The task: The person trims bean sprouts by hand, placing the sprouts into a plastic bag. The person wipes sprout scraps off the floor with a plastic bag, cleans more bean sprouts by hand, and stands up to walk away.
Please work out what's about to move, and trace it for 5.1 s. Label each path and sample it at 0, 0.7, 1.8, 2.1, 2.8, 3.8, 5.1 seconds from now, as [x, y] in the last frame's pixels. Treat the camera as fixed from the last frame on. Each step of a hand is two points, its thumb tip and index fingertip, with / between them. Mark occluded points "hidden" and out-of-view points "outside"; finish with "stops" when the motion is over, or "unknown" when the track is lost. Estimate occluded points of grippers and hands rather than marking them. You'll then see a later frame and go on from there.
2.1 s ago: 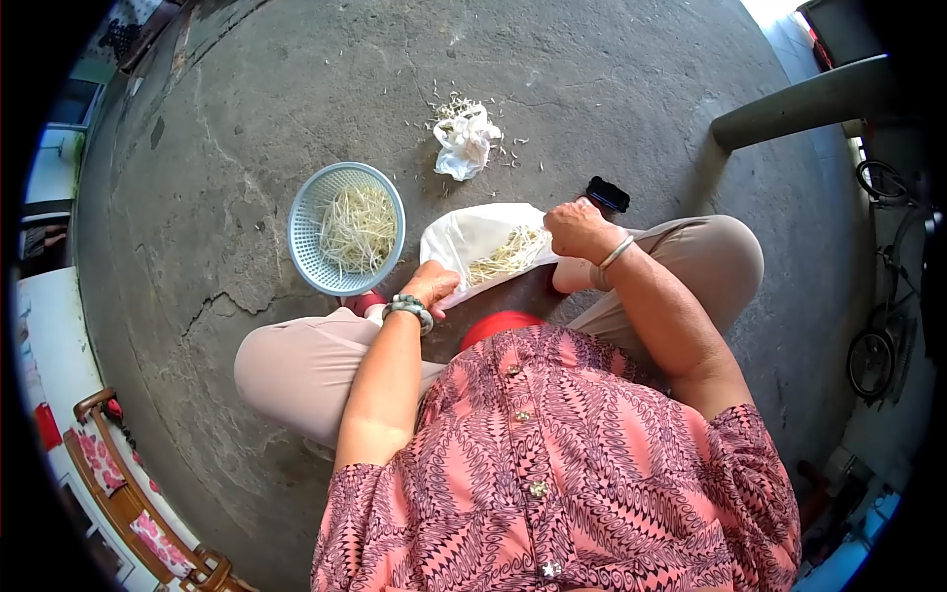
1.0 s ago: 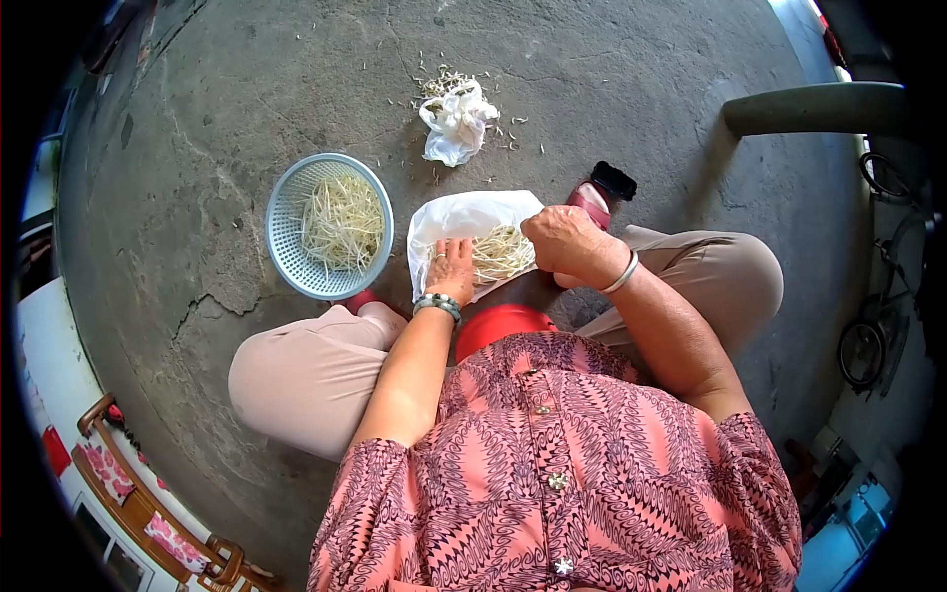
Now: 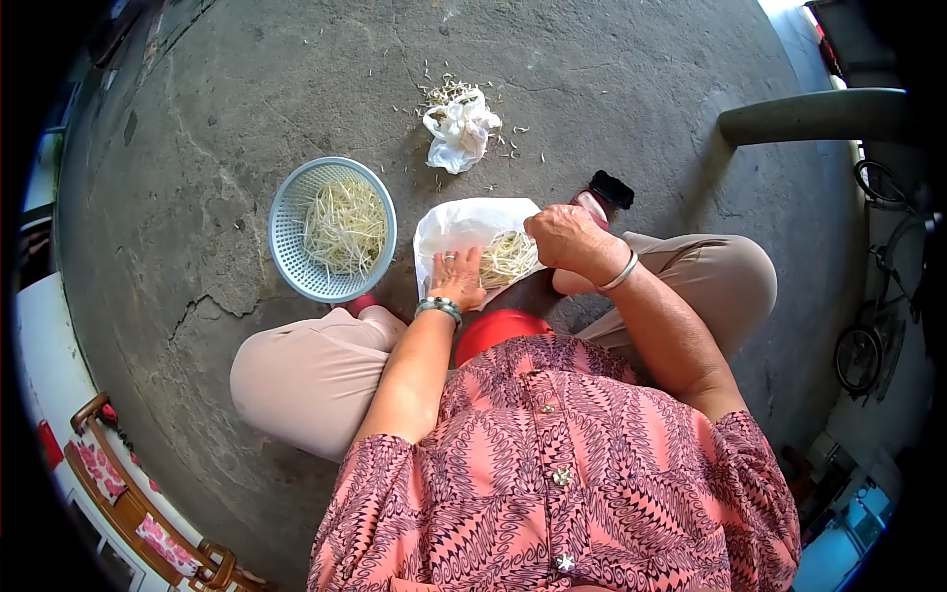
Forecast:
white plastic bag of bean sprouts: [478, 246] [478, 254] [510, 275] [504, 274] [498, 286] stops
handful of bean sprouts: hidden hidden [489, 256] [471, 255] [451, 239] [446, 238] [488, 256]
left hand: [480, 292]/[473, 247] [477, 271]/[476, 249] [480, 264]/[489, 255] [468, 260]/[477, 249] [448, 245]/[458, 230] [448, 239]/[455, 229] [495, 260]/[498, 265]
right hand: [546, 242]/[545, 237] [547, 239]/[546, 236] [550, 230]/[546, 223] [559, 228]/[556, 221] [529, 245]/[527, 238] [517, 285]/[516, 285] [503, 269]/[508, 270]

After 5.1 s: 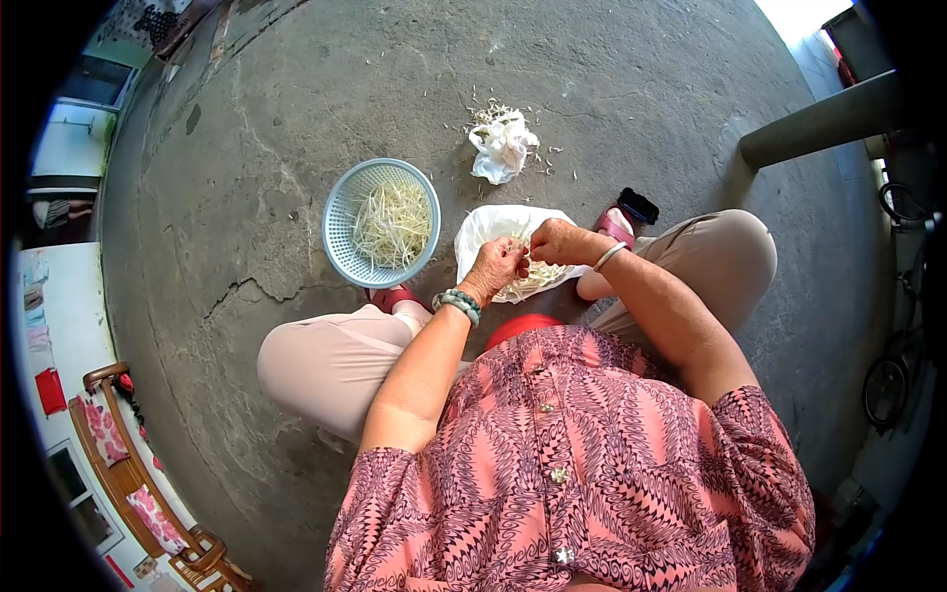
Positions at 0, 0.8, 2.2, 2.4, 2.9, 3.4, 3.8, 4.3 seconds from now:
handful of bean sprouts: [519, 244] [499, 242] [506, 242] [497, 239] [494, 236] [492, 236] [490, 234] [483, 231]
left hand: [525, 247]/[528, 254] [500, 235]/[507, 239] [518, 236]/[518, 242] [508, 232]/[509, 235] [502, 226]/[509, 228] [495, 226]/[505, 229] [493, 229]/[503, 228] [484, 224]/[493, 218]
right hand: [532, 255]/[536, 259] [538, 219]/[528, 217] [527, 239]/[524, 235] [542, 214]/[540, 217] [539, 224]/[537, 229] [551, 186]/[548, 193] [541, 188]/[541, 186] [509, 265]/[504, 250]

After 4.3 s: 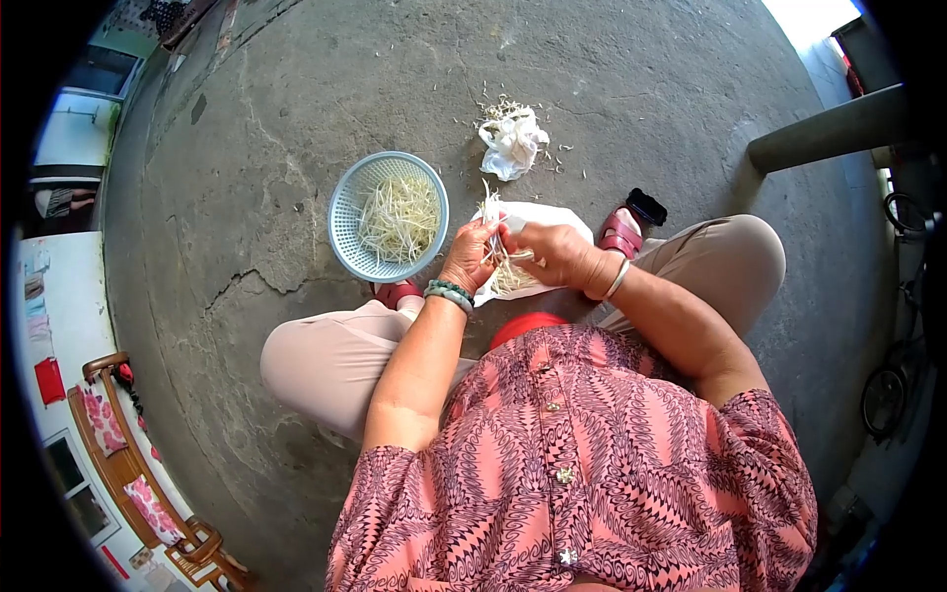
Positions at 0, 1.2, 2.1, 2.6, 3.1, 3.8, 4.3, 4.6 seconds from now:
handful of bean sprouts: [493, 228] [496, 222] [515, 229] [512, 230] [514, 232] [523, 238] stops
left hand: [495, 221]/[503, 215] [497, 217]/[509, 215] [520, 236]/[526, 239] [517, 230]/[517, 233] [523, 237]/[524, 241] [526, 237]/[529, 247] stops
right hand: [519, 263]/[515, 247] [551, 217]/[544, 220] [536, 218]/[536, 222] [541, 223]/[542, 222] [555, 215]/[545, 215] [549, 219]/[548, 225] stops

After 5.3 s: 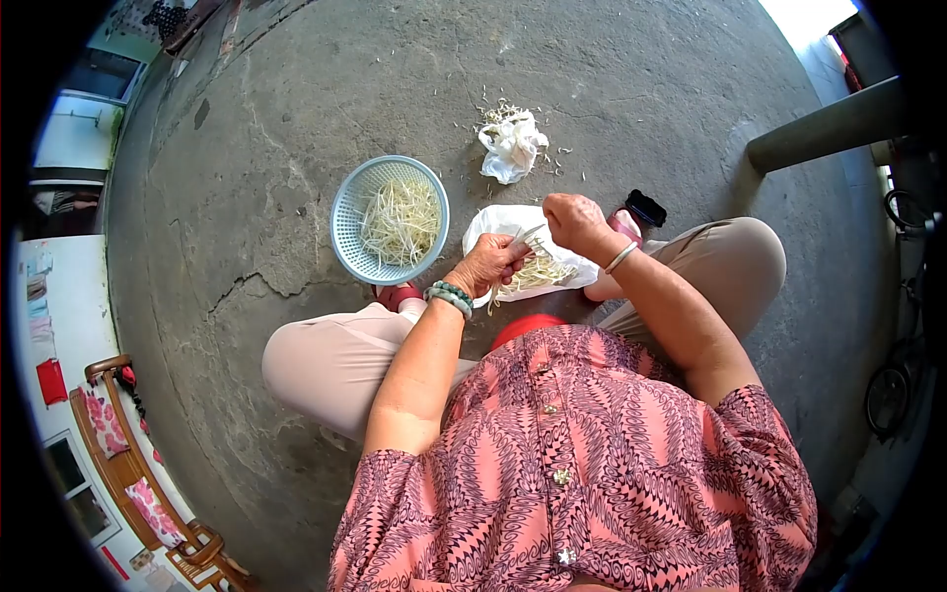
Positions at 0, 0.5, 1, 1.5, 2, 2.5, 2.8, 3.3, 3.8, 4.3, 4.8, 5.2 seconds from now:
handful of bean sprouts: [522, 241] [530, 253] [528, 261] [526, 254] [527, 257] [523, 249] [521, 244] [520, 243] [521, 236] stops
left hand: [530, 244]/[528, 257] [537, 263]/[530, 276] [538, 271]/[529, 280] [531, 256]/[529, 272] [536, 258]/[531, 273] [527, 248]/[533, 263] [524, 241]/[530, 253] [522, 235]/[533, 249] stops
right hand: [551, 215]/[553, 213] [550, 209]/[550, 213] [541, 256]/[544, 259] [544, 238]/[543, 236] [538, 242]/[538, 242] [579, 185]/[582, 183] [563, 203]/[561, 201] [550, 219]/[547, 227] [539, 228]/[537, 228] [543, 225]/[538, 226] [549, 198]/[553, 197] [565, 211]/[561, 208]

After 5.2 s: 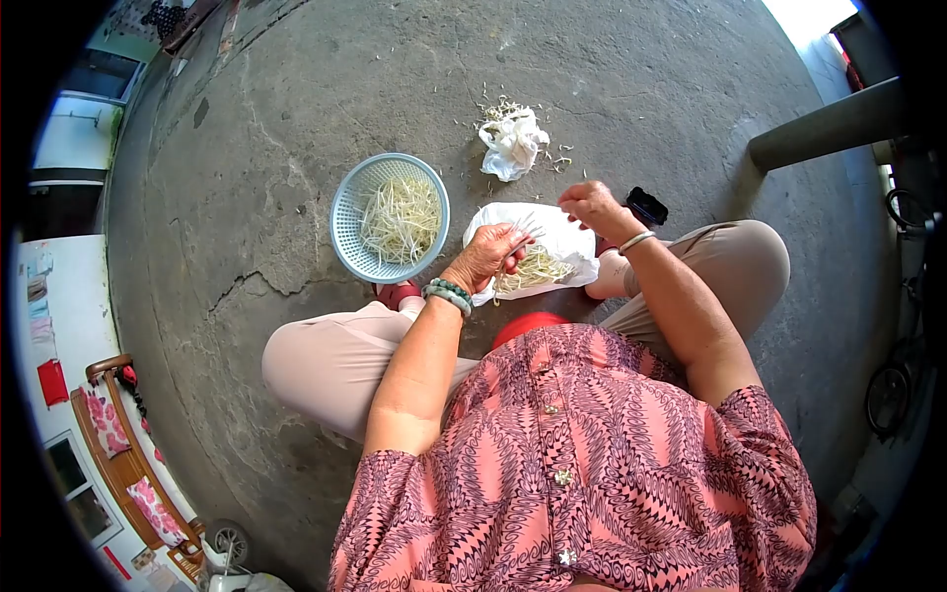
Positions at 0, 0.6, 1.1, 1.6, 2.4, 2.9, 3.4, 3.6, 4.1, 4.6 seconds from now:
handful of bean sprouts: [519, 234] [527, 241] [526, 240] [509, 235] [495, 223] [496, 226] [474, 217] [475, 216] [495, 223] [493, 223]
left hand: [523, 233]/[532, 243] [530, 242]/[532, 254] [531, 241]/[535, 255] [511, 221]/[523, 224] [498, 217]/[506, 210] [489, 206]/[497, 202] [470, 202]/[474, 193] [476, 206]/[483, 199] [500, 217]/[509, 215] [499, 218]/[505, 213]
right hand: [566, 209]/[562, 206] [540, 233]/[535, 236] [546, 231]/[548, 230] [589, 200]/[591, 194] [553, 256]/[542, 250] [527, 268]/[523, 276] [552, 275]/[555, 283] [568, 274]/[574, 278] [563, 276]/[570, 280] [548, 233]/[549, 243]

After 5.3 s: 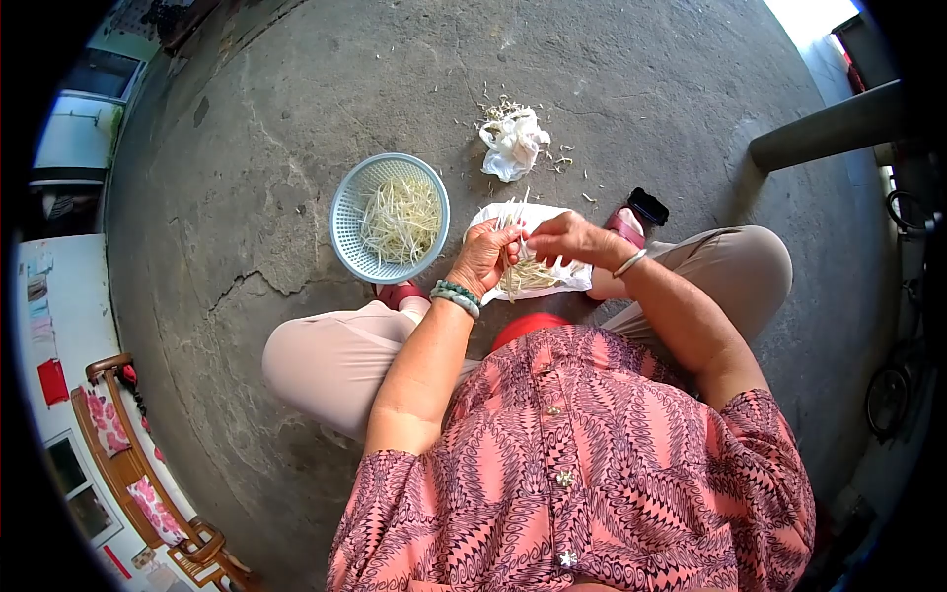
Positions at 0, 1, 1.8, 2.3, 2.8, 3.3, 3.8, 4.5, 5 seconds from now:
handful of bean sprouts: [511, 226] [513, 228] [498, 227] [506, 228] [501, 223] [511, 228] [524, 244] [514, 251] [526, 245]
left hand: [520, 228]/[522, 224] [517, 227]/[528, 221] [505, 225]/[512, 216] [494, 213]/[523, 213] [493, 217]/[512, 211] [512, 220]/[532, 218] [525, 225]/[531, 230] stops
right hand: [532, 245]/[536, 252] [578, 173]/[578, 185] [565, 217]/[560, 210] [552, 226]/[549, 227] [514, 250]/[527, 238] [516, 240]/[518, 236] [537, 217]/[537, 216] [579, 193]/[575, 178] [540, 203]/[529, 208]

